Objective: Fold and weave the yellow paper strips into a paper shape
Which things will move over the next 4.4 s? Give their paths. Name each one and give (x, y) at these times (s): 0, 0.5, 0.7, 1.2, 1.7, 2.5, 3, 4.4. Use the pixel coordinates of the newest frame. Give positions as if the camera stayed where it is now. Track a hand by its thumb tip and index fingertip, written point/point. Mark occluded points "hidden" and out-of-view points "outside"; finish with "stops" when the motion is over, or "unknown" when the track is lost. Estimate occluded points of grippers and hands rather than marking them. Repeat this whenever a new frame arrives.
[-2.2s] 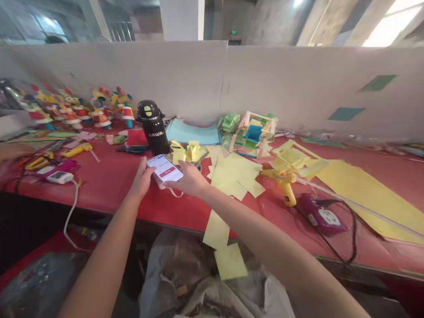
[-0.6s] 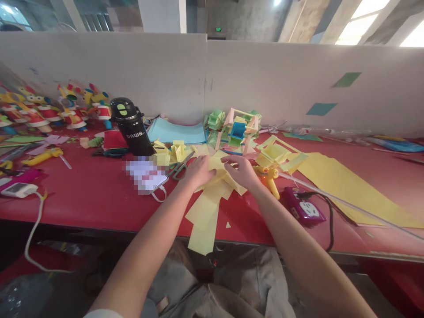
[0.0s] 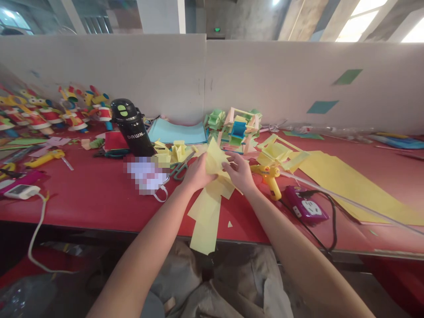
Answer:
creased yellow paper sheet: (216, 160) (214, 156) (212, 159) (214, 162) (216, 168) (221, 157) (218, 174) (219, 179)
left hand: (217, 175)/(210, 153) (210, 158)/(210, 153) (210, 160)/(208, 155) (207, 160)/(207, 155) (197, 151)/(204, 159) (216, 165)/(210, 148) (217, 161)/(215, 161) (221, 163)/(219, 160)
right hand: (222, 162)/(223, 153) (225, 160)/(224, 153) (228, 160)/(224, 158) (228, 162)/(223, 157) (232, 164)/(228, 160) (231, 157)/(234, 159) (223, 163)/(220, 164) (225, 160)/(226, 169)

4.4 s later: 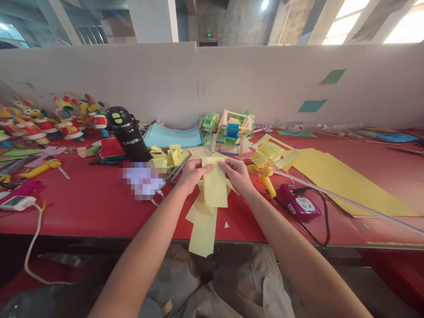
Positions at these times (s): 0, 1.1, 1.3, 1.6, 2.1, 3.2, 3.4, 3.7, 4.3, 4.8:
creased yellow paper sheet: (214, 181) (213, 182) (213, 183) (214, 182) (217, 182) (219, 173) (219, 172) (217, 171) (218, 160) (220, 160)
left hand: (215, 165)/(214, 162) (215, 164)/(213, 163) (211, 159)/(209, 166) (208, 157)/(205, 169) (211, 160)/(208, 164) (219, 170)/(214, 170) (218, 170)/(213, 172) (216, 170)/(211, 170) (214, 164)/(210, 169) (218, 171)/(210, 172)
right hand: (219, 162)/(221, 171) (220, 161)/(219, 170) (220, 160)/(221, 172) (220, 160)/(223, 173) (222, 160)/(225, 172) (231, 155)/(230, 166) (232, 154)/(230, 164) (232, 154)/(228, 163) (225, 159)/(225, 167) (227, 158)/(226, 166)

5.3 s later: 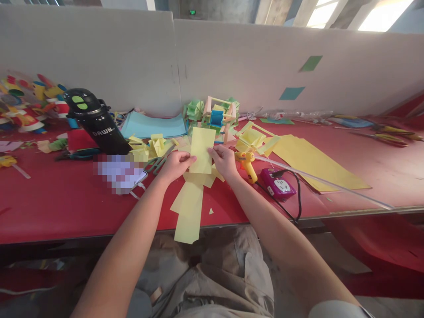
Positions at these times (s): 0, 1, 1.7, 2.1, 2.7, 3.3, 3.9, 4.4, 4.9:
creased yellow paper sheet: (202, 150) (193, 164) (192, 164) (191, 171) (192, 168) (193, 168) (194, 156) (195, 156) (199, 159)
left hand: (198, 158)/(194, 163) (184, 144)/(177, 157) (193, 155)/(191, 155) (191, 161)/(192, 165) (185, 160)/(190, 163) (190, 158)/(193, 159) (174, 154)/(173, 155) (173, 140)/(176, 141) (191, 157)/(188, 153)
right hand: (207, 147)/(210, 156) (197, 159)/(204, 166) (204, 152)/(206, 156) (198, 161)/(198, 161) (203, 163)/(201, 164) (197, 159)/(193, 161) (209, 148)/(205, 149) (212, 144)/(209, 148) (206, 149)/(206, 149)

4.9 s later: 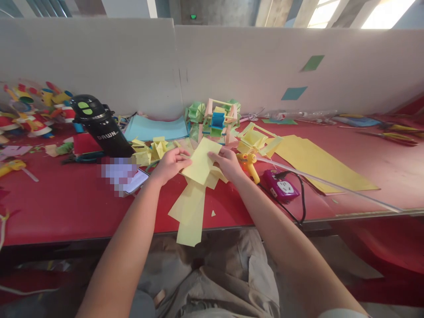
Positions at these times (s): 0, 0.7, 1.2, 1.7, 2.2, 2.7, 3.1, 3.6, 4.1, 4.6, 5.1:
creased yellow paper sheet: (201, 161) (199, 169) (194, 169) (198, 167) (199, 166) (197, 166) (197, 168) (198, 172) (197, 170) (191, 175) (192, 169)
right hand: (208, 151)/(208, 151) (205, 159)/(198, 154) (208, 157)/(200, 155) (201, 161)/(203, 156) (199, 165)/(201, 160) (199, 164)/(200, 160) (203, 154)/(204, 161) (202, 156)/(203, 163) (202, 158)/(203, 163) (198, 163)/(201, 168) (201, 158)/(206, 166)

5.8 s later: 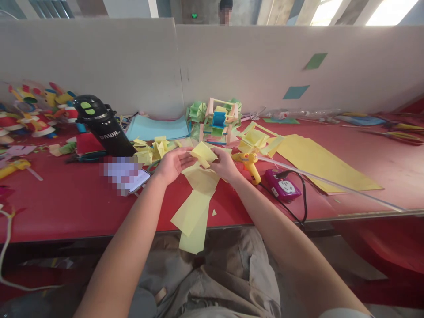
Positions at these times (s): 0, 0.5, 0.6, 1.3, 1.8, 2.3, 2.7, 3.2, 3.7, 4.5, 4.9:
creased yellow paper sheet: (203, 155) (203, 160) (202, 160) (201, 162) (199, 162) (200, 155) (196, 153) (197, 158) (197, 159) (197, 168) (198, 165)
left hand: (189, 152)/(193, 149) (199, 156)/(196, 152) (198, 155)/(195, 152) (198, 156)/(193, 153) (197, 155)/(192, 153) (202, 160)/(195, 144) (197, 155)/(194, 150) (203, 158)/(197, 155) (202, 160)/(198, 156) (200, 158)/(198, 160) (200, 157)/(198, 160)
right hand: (200, 163)/(205, 157) (200, 169)/(198, 161) (200, 167)/(199, 160) (204, 156)/(208, 164) (204, 156)/(209, 165) (206, 154)/(207, 162) (202, 156)/(203, 156) (202, 158)/(206, 159) (202, 160)/(206, 163) (201, 158)/(211, 163) (206, 152)/(207, 161)

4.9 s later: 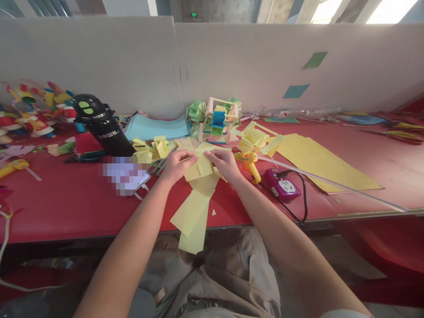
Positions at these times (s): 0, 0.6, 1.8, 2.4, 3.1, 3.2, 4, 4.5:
left hand: (200, 157)/(198, 160) (194, 153)/(192, 155) (196, 156)/(195, 156) (201, 158)/(198, 153) (199, 157)/(195, 151) (200, 157)/(196, 152) (202, 162)/(197, 155) (205, 164)/(199, 161)
right hand: (206, 152)/(207, 160) (202, 157)/(204, 159) (206, 160)/(197, 158) (199, 161)/(199, 157) (201, 157)/(206, 159) (201, 157)/(205, 159) (205, 153)/(209, 160) (204, 152)/(207, 161)

